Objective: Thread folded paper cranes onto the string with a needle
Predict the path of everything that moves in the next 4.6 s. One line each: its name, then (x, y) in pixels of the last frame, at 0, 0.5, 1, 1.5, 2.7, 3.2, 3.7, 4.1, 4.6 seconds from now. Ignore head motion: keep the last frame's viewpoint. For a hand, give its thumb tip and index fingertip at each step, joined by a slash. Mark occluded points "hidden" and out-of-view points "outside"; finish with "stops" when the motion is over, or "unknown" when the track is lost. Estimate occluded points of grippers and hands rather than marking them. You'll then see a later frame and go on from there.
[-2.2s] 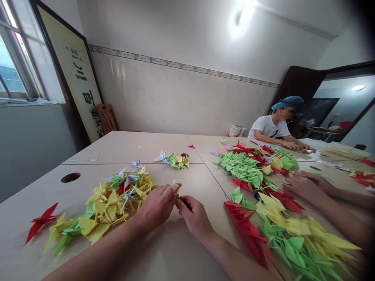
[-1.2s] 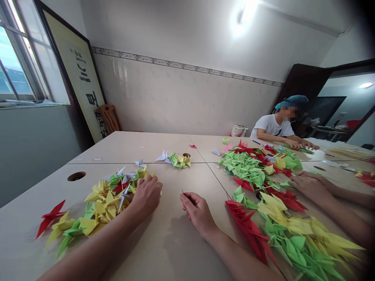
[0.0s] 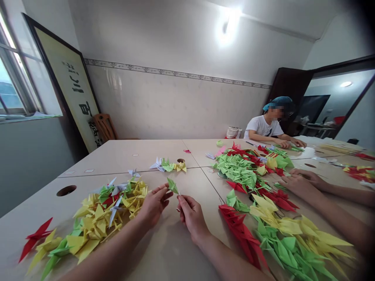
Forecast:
black thread snips: hidden hidden (179, 197) (179, 209) stops
green paper crane: (172, 187) (168, 193) (166, 198) (168, 207) (169, 207) (164, 198) hidden hidden hidden
left hand: (168, 187)/(171, 184) (169, 195)/(169, 191) (168, 195)/(166, 194) (169, 202)/(166, 188) (169, 204)/(170, 192) (165, 200)/(168, 190) (138, 188)/(145, 182) (156, 220)/(161, 210) (155, 216)/(157, 207)
right hand: (179, 195)/(176, 202) (174, 199)/(173, 208) (178, 197)/(174, 201) (174, 206)/(172, 215) (175, 208)/(173, 214) (174, 208)/(173, 214) (174, 206)/(172, 211) (174, 205)/(173, 210) (172, 208)/(172, 210)

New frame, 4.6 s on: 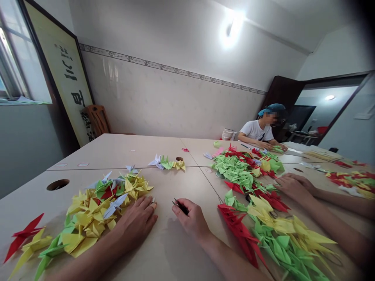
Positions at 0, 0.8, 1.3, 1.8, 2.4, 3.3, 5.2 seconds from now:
black thread snips: (181, 207) (186, 199) (189, 176) (191, 161) (162, 189) (153, 201) (166, 184)
yellow paper crane: (181, 165) (181, 165) (181, 165) (185, 167) (151, 202) (148, 195) (154, 186)
left hand: (156, 215)/(158, 206) (153, 216)/(159, 208) (152, 215)/(159, 208) (151, 216)/(158, 211) (150, 196)/(149, 201) (147, 194)/(146, 194) (154, 224)/(159, 223)
right hand: (175, 207)/(174, 209) (178, 196)/(176, 201) (182, 158)/(184, 157) (185, 160)/(186, 161) (154, 190)/(154, 190) (153, 202)/(147, 203) (156, 181)/(158, 184)

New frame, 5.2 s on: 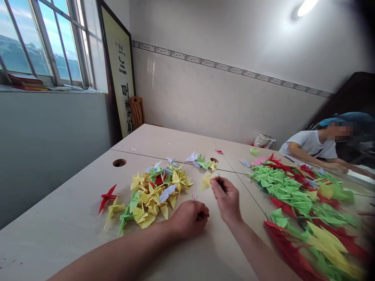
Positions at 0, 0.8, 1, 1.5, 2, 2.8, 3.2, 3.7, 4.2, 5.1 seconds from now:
black thread snips: (221, 183) (219, 166) (219, 164) (212, 196) (201, 201) (211, 201) (209, 203) (206, 199) (213, 205) (217, 201)
yellow paper crane: (213, 165) (213, 165) (212, 165) (192, 186) (192, 189) (196, 193) (198, 196) (199, 198) (199, 198) (205, 196)
left hand: (202, 217)/(207, 217) (199, 217)/(208, 217) (200, 217)/(209, 218) (199, 189)/(194, 180) (195, 186)/(196, 189) (199, 187)/(196, 189) (204, 196)/(201, 194) (204, 197)/(200, 195) (205, 204)/(204, 197) (207, 201)/(202, 190)
right hand: (211, 178)/(210, 181) (216, 162)/(217, 162) (215, 162)/(216, 163) (201, 189)/(204, 194) (202, 203)/(197, 199) (206, 199)/(200, 198) (206, 202)/(200, 198) (207, 202)/(200, 200) (205, 203)/(204, 205) (209, 197)/(207, 199)

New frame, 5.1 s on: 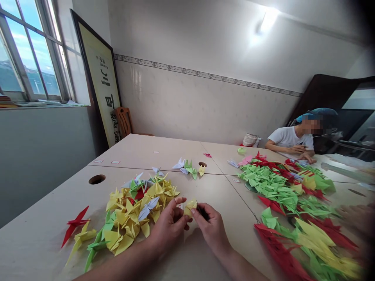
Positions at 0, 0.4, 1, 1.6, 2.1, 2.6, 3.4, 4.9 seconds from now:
black thread snips: (202, 212) (211, 204) (209, 176) (204, 169) (204, 167) (215, 180) (192, 220) (197, 215)
yellow paper crane: (190, 208) (203, 196) hidden hidden hidden hidden hidden hidden
yellow paper crane: (202, 170) (202, 170) (202, 170) (201, 170) (199, 171) (206, 183) (181, 203) (183, 206)
left hand: (191, 214)/(187, 201) (192, 233)/(196, 233) (190, 234)/(197, 234) (190, 234)/(198, 232) (191, 235)/(199, 232) (190, 220)/(193, 215) (185, 208)/(180, 201) (182, 201)/(178, 202)
right hand: (193, 208)/(192, 211) (204, 196)/(205, 203) (202, 173)/(202, 175) (202, 170)/(204, 169) (201, 168)/(203, 167) (205, 177)/(205, 181) (188, 218)/(183, 209) (192, 213)/(186, 210)

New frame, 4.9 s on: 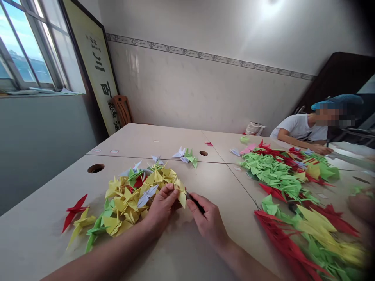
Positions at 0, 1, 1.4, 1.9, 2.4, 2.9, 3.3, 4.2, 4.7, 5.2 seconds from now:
black thread snips: (196, 203) (195, 206) (200, 191) (200, 186) (211, 187) (201, 157) (206, 175) (192, 205) (191, 204) (195, 204)
yellow paper crane: (181, 194) (183, 194) (179, 195) (153, 155) (150, 162) stops
green paper crane: (193, 161) (193, 161) (193, 161) (193, 161) (193, 161) (193, 161) (194, 179) (180, 191) (182, 194) (186, 197)
left hand: (180, 190)/(176, 190) (183, 198)/(180, 195) (183, 194)/(179, 194) (151, 157)/(155, 157) (207, 249)/(209, 261) (197, 250)/(207, 252) (192, 210)/(190, 197) (182, 193)/(176, 195) (184, 194)/(180, 197) (189, 200)/(183, 199)
right hand: (190, 201)/(184, 198) (187, 199)/(184, 212) (196, 192)/(193, 194) (200, 186)/(195, 193) (202, 183)/(199, 187) (197, 157)/(198, 156) (197, 171)/(196, 175) (195, 203)/(187, 210) (194, 202)/(189, 214) (195, 206)/(190, 206)

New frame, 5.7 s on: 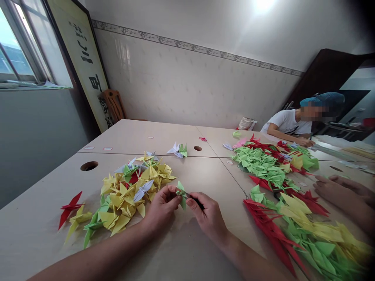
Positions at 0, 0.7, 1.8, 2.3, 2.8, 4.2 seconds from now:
black thread snips: (195, 201) (205, 186) (193, 153) (193, 192) (191, 204) (188, 198)
green paper crane: (182, 194) (194, 188) (151, 163) stops
larger green paper crane: (183, 150) (183, 150) (183, 151) (174, 191) (172, 186) (178, 191)
left hand: (186, 196)/(181, 195) (187, 215)/(190, 215) (186, 217)/(192, 214) (174, 187)/(173, 186) (174, 188)/(176, 186) (182, 198)/(182, 190)
right hand: (188, 199)/(185, 197) (197, 183)/(198, 190) (187, 154)/(187, 156) (187, 192)/(184, 199) (184, 200)/(179, 202) (187, 196)/(190, 213)

